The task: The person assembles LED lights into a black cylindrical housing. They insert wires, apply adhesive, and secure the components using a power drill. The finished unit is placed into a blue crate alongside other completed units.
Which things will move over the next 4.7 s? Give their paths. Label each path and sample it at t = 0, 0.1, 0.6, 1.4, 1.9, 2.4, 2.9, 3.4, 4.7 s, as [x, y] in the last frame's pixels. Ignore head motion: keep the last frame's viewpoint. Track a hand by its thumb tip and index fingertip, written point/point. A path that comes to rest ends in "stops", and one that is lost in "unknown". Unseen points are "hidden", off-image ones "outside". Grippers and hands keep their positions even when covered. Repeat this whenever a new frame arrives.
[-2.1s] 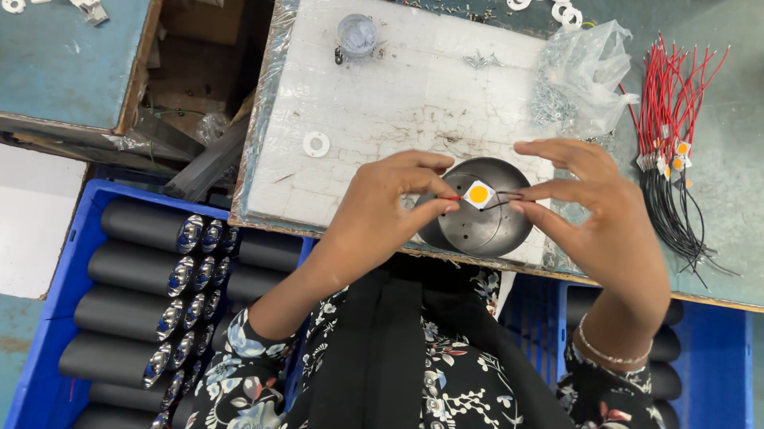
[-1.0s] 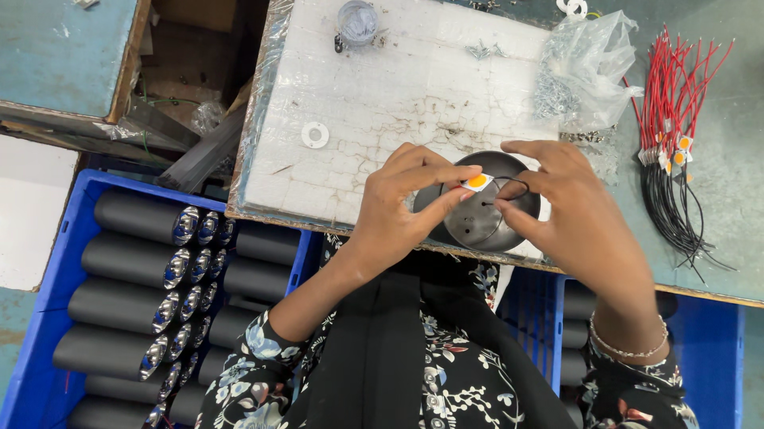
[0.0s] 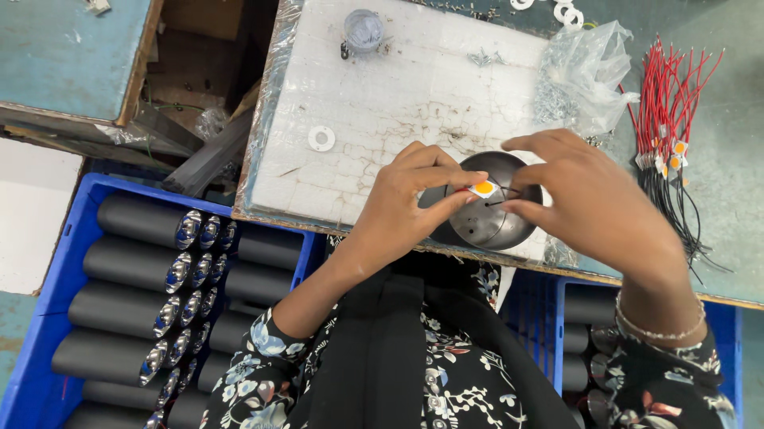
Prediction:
LED chip with red and black wires: [483, 188] [486, 188] [489, 188] [479, 184] [484, 185] [486, 186] [485, 184] [488, 183] [482, 172]
thin adhesive applicator stick: hidden hidden hidden [368, 42] [373, 30] [375, 26] [388, 31] [404, 23] [500, 192]
left hand: [471, 201]/[483, 175] [471, 202]/[484, 175] [478, 198]/[480, 184] [468, 196]/[468, 187] [472, 198]/[471, 190] [473, 197]/[472, 192] [473, 196]/[473, 190] [475, 195]/[479, 181] [463, 176]/[467, 191]
right hand: [506, 211]/[516, 194] [508, 207]/[517, 193] [511, 201]/[509, 184] [375, 41]/[375, 35] [375, 23]/[377, 21] [378, 25]/[381, 20] [403, 16]/[399, 25] [424, 19]/[419, 21] [519, 211]/[513, 200]

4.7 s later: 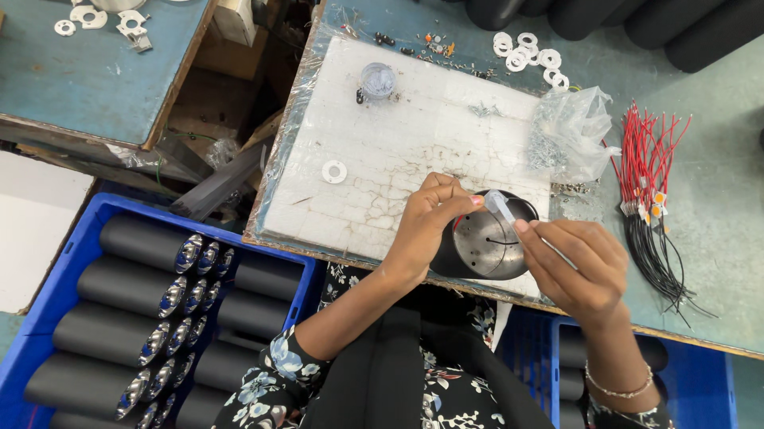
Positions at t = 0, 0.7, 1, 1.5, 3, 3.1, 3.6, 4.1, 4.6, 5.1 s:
thin adhesive applicator stick: [511, 218] [510, 215] [520, 207] [522, 218] [517, 219] [525, 212] [530, 206] [450, 133] [392, 80] hidden
left hand: [477, 203]/[480, 217] [476, 203]/[482, 212] [479, 203]/[481, 214] [478, 204]/[483, 213] [477, 203]/[482, 212] [477, 204]/[484, 213] [478, 204]/[484, 214] [480, 207]/[486, 212] [479, 214]/[484, 207] [479, 216]/[483, 202]
right hand: [527, 236]/[524, 224] [528, 232]/[526, 222] [538, 222]/[544, 209] [544, 234]/[547, 223] [541, 234]/[542, 225] [547, 228]/[552, 217] [552, 218]/[556, 212] [568, 173]/[561, 177] [412, 77]/[407, 71] [537, 185]/[527, 174]

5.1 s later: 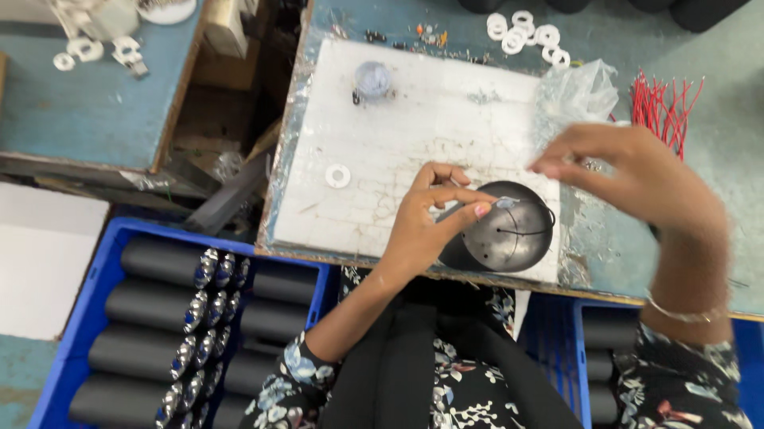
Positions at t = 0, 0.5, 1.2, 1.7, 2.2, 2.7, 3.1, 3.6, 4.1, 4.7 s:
LED chip with red and black wires: [505, 203] [509, 201] [497, 213] [523, 213] [500, 216] [500, 215] [493, 217] [491, 218] stops
left hand: [486, 213]/[490, 198] [491, 211]/[495, 196] [461, 229]/[467, 221] [490, 216]/[492, 218] [473, 215]/[476, 205] [469, 222]/[472, 210] [462, 218]/[468, 204] [467, 217]/[472, 207] [477, 242]/[472, 226] [485, 237]/[473, 223]
right hand: [545, 176]/[535, 164] [557, 232]/[559, 216] [519, 218]/[517, 209] [528, 229]/[536, 218] [517, 237]/[521, 226] [524, 224]/[526, 222] [517, 228]/[514, 224] [508, 228]/[508, 222] [507, 236]/[511, 233] [525, 249]/[521, 239]

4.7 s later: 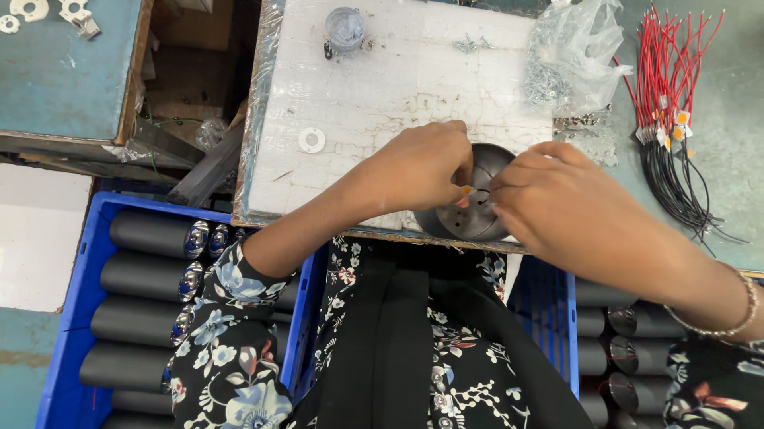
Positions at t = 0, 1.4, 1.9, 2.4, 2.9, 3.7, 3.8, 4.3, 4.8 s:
left hand: [461, 205]/[449, 191] [467, 201]/[467, 174] [466, 198]/[462, 176] [455, 190]/[455, 174] [464, 195]/[461, 180] [466, 194]/[463, 176] [469, 198]/[464, 178] stops
right hand: [501, 217]/[498, 205] [496, 214]/[492, 211] [491, 212]/[495, 212] [494, 214]/[493, 213] [483, 216]/[499, 214] [481, 219]/[497, 213] [482, 219]/[497, 212] [478, 216]/[493, 213] [476, 214]/[490, 214]

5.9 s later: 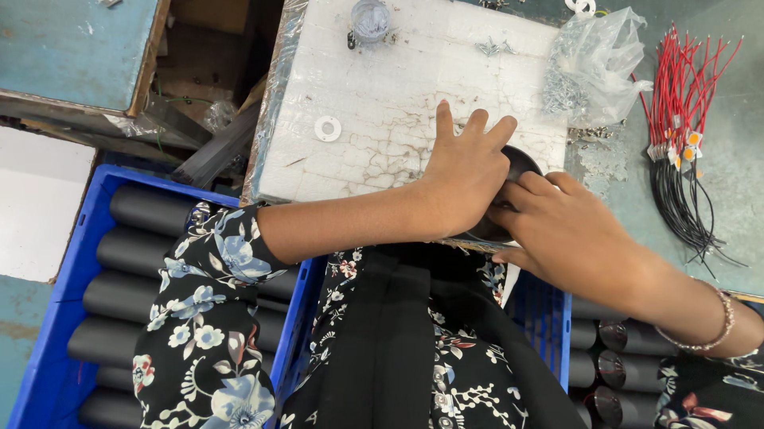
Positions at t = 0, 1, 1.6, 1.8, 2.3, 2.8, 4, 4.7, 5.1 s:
black cylindrical housing: [494, 195] [495, 196] [489, 203] [490, 202] [498, 205] [484, 201] [478, 213] stops
white plastic LED holder ring: hidden outside outside outside [584, 120] [465, 177] hidden hidden hidden
left hand: [478, 195]/[475, 179] [459, 243]/[466, 120] [458, 255]/[461, 158] [458, 255]/[464, 157] [465, 252]/[469, 156] [466, 251]/[468, 152] [442, 201]/[450, 191] [444, 201]/[447, 195] [446, 203]/[449, 198]
right hand: [502, 262]/[488, 214] [534, 239]/[505, 197] [507, 2]/outside [505, 8]/outside [595, 154]/[590, 112] [492, 209]/[496, 181] [474, 256]/[474, 215] [470, 258]/[467, 215] [468, 255]/[465, 212]

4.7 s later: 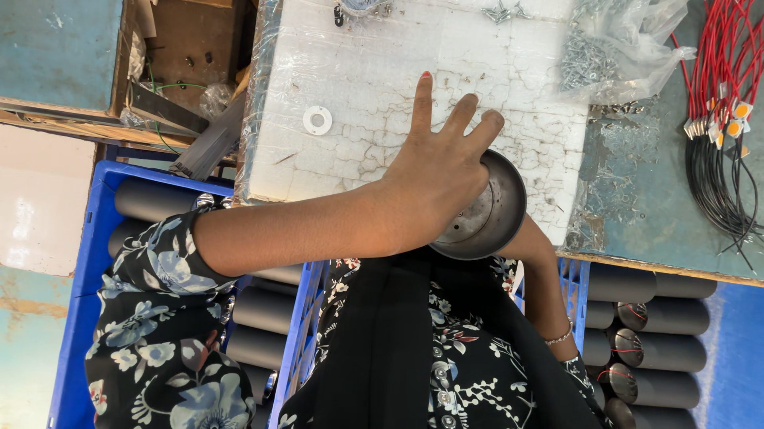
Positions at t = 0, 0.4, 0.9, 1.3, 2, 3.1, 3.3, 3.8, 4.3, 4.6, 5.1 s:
black cylindrical housing: [473, 205] [473, 206] [471, 208] [471, 208] [468, 206] [467, 208] [467, 211] [467, 206] [481, 197] stops
left hand: [428, 200]/[431, 194] [432, 201]/[434, 196] [431, 201]/[434, 196] [433, 202]/[438, 195] [450, 197]/[451, 194] [446, 193]/[452, 195] [448, 205]/[452, 198] [444, 204]/[447, 193] [451, 200]/[467, 180] [464, 194]/[473, 177] [463, 199]/[470, 186]
right hand: [466, 248]/[465, 203] [464, 246]/[463, 200] [464, 248]/[465, 200] [464, 248]/[463, 204] [462, 247]/[466, 199] [457, 249]/[461, 202] [459, 249]/[462, 207] [458, 250]/[459, 186] [527, 111]/[518, 84] [491, 87]/[490, 75] [530, 2]/outside

